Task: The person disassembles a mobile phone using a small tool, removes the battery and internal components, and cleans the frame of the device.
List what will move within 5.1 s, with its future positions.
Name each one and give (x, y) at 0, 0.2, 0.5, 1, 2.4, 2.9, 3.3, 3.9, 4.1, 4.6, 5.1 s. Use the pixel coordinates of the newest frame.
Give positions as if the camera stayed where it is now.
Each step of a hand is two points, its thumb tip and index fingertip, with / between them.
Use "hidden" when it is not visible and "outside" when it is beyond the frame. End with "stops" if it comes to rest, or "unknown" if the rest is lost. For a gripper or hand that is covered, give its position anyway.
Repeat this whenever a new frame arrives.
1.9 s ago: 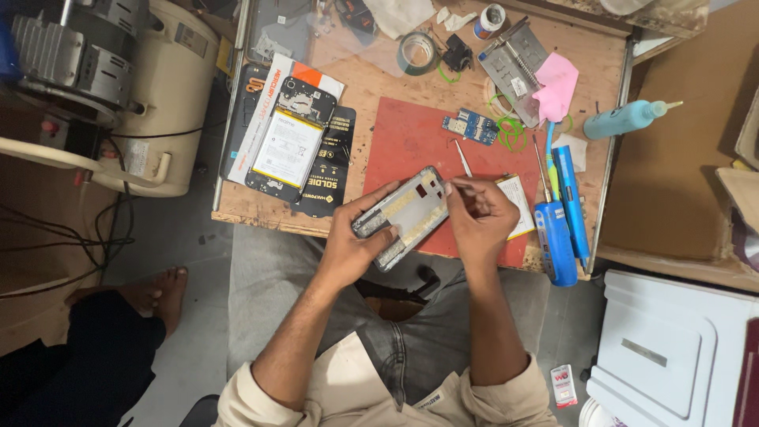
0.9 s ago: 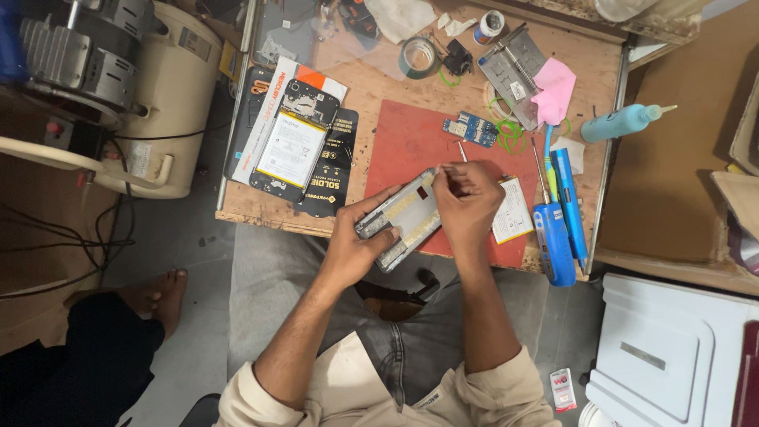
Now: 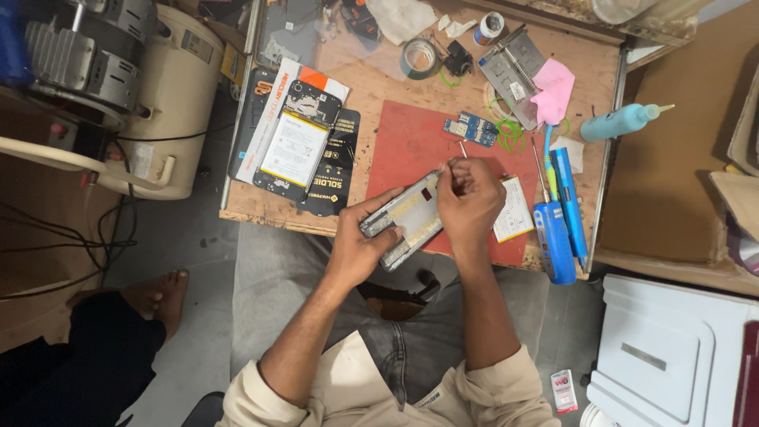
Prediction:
silver phone frame: (408, 219) (429, 241) (468, 286) (488, 313) (400, 234) stops
small metal blade tool: (444, 166) hidden hidden hidden hidden hidden (410, 206) (398, 215) (404, 209) (402, 215) (418, 202)
left hand: (399, 234)/(401, 193) (420, 253)/(423, 212) (458, 296)/(462, 260) (477, 322)/(483, 287) (395, 247)/(396, 202) (396, 249)/(391, 180) (397, 251)/(404, 192) (393, 255)/(409, 196) stops
right hand: (445, 165)/(451, 167) (462, 192)/(470, 191) (502, 240)/(511, 241) (519, 271)/(527, 267) (415, 200)/(421, 200) (404, 215)/(410, 211) (413, 211)/(416, 201) (403, 220)/(406, 212) (406, 213)/(410, 209) (407, 216)/(413, 214) (415, 207)/(420, 206)

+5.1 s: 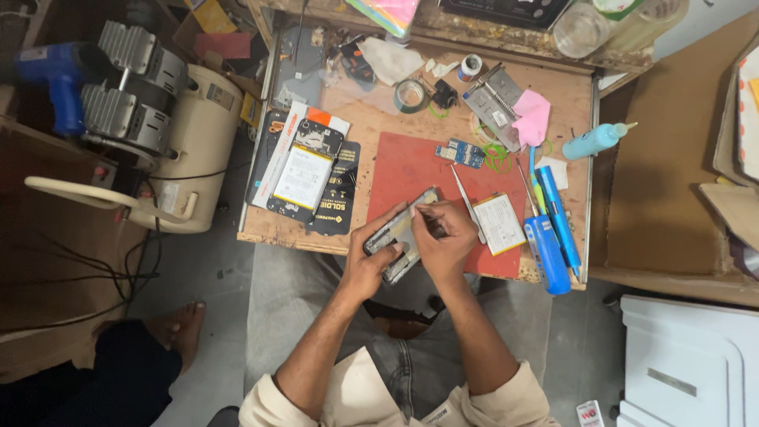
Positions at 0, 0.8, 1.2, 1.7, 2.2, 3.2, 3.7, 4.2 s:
small metal blade tool: (415, 208) (409, 211) (407, 212) hidden hidden hidden (377, 239) (374, 245)
right hand: (413, 211)/(416, 210) (411, 214)/(414, 211) (407, 216)/(412, 214) (408, 216)/(413, 212) (405, 217)/(404, 206) (393, 234)/(399, 206) (383, 240)/(383, 230) (384, 251)/(383, 243)

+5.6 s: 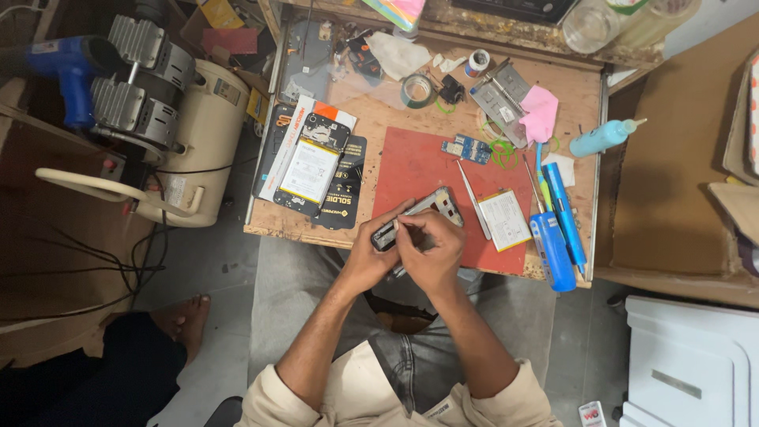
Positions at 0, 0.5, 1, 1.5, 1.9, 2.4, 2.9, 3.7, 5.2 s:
small metal blade tool: (396, 221) (381, 235) (398, 221) (395, 224) (400, 219) (405, 212) (397, 220) (417, 205) (423, 198)
right hand: (398, 224)/(401, 219) (388, 235)/(392, 229) (399, 224)/(403, 218) (397, 226)/(401, 221) (426, 205)/(430, 197) (408, 216)/(411, 207) (401, 222)/(405, 215) (421, 207)/(425, 199) (425, 201)/(429, 196)

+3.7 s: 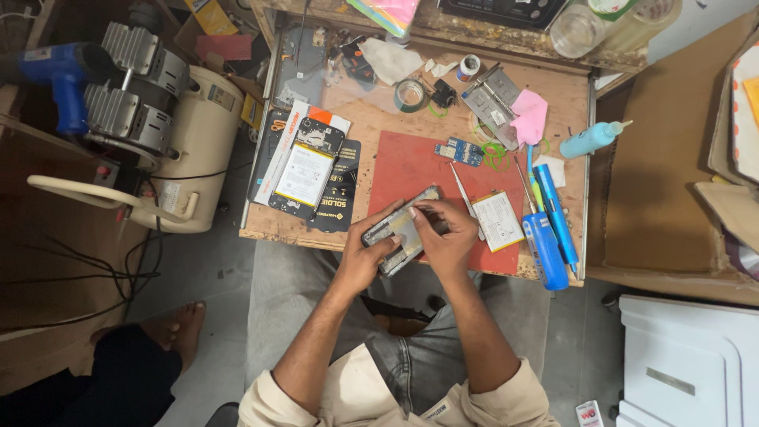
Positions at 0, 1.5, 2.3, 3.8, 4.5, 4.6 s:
small metal blade tool: (412, 208) (416, 201) hidden (410, 205) (431, 197) (432, 197)
left hand: (397, 241)/(403, 203) (396, 245)/(405, 208) (395, 248)/(394, 221) (390, 245)/(398, 209) stops
right hand: (415, 210)/(419, 202) (419, 204)/(422, 199) (407, 217)/(406, 210) (413, 207)/(418, 205) (430, 201)/(434, 204) (415, 214)/(419, 214)

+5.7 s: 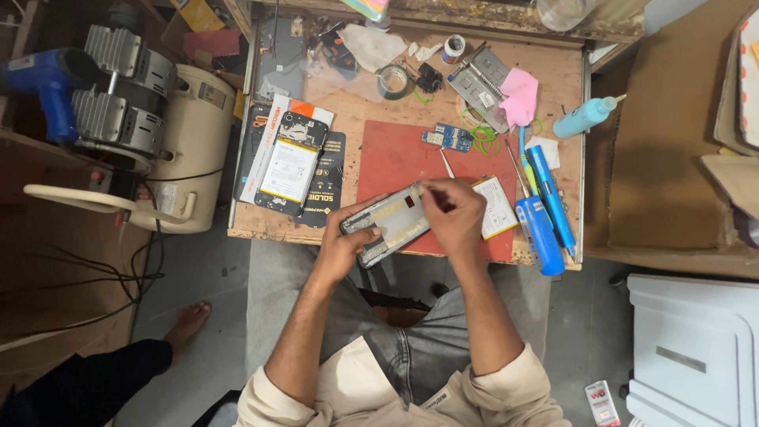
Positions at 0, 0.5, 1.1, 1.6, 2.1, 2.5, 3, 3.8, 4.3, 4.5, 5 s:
small metal blade tool: (420, 185) (412, 189) hidden hidden (426, 180) (427, 179) (418, 170) (417, 168) (423, 166) (442, 175) (454, 150)
right hand: (425, 188)/(427, 181) (419, 190)/(423, 185) (411, 192)/(415, 188) (410, 195)/(414, 191) (421, 185)/(423, 184) (429, 181)/(431, 171) (412, 189)/(414, 182) (413, 189)/(415, 182) (430, 190)/(430, 185) (455, 194)/(458, 190) (459, 166)/(456, 145)

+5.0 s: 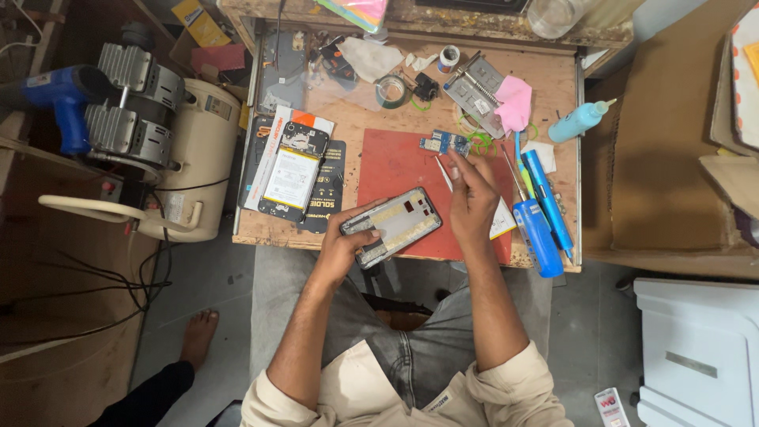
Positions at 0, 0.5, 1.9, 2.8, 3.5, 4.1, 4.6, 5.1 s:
small metal blade tool: (452, 154) (427, 185) (425, 187) (417, 191) hidden hidden hidden (378, 217)
right hand: (457, 170)/(453, 149) (428, 186)/(430, 178) (429, 184)/(432, 188) (416, 193)/(423, 195) (400, 203)/(407, 208) (404, 196)/(408, 199) (396, 204)/(396, 198) (379, 219)/(382, 212)

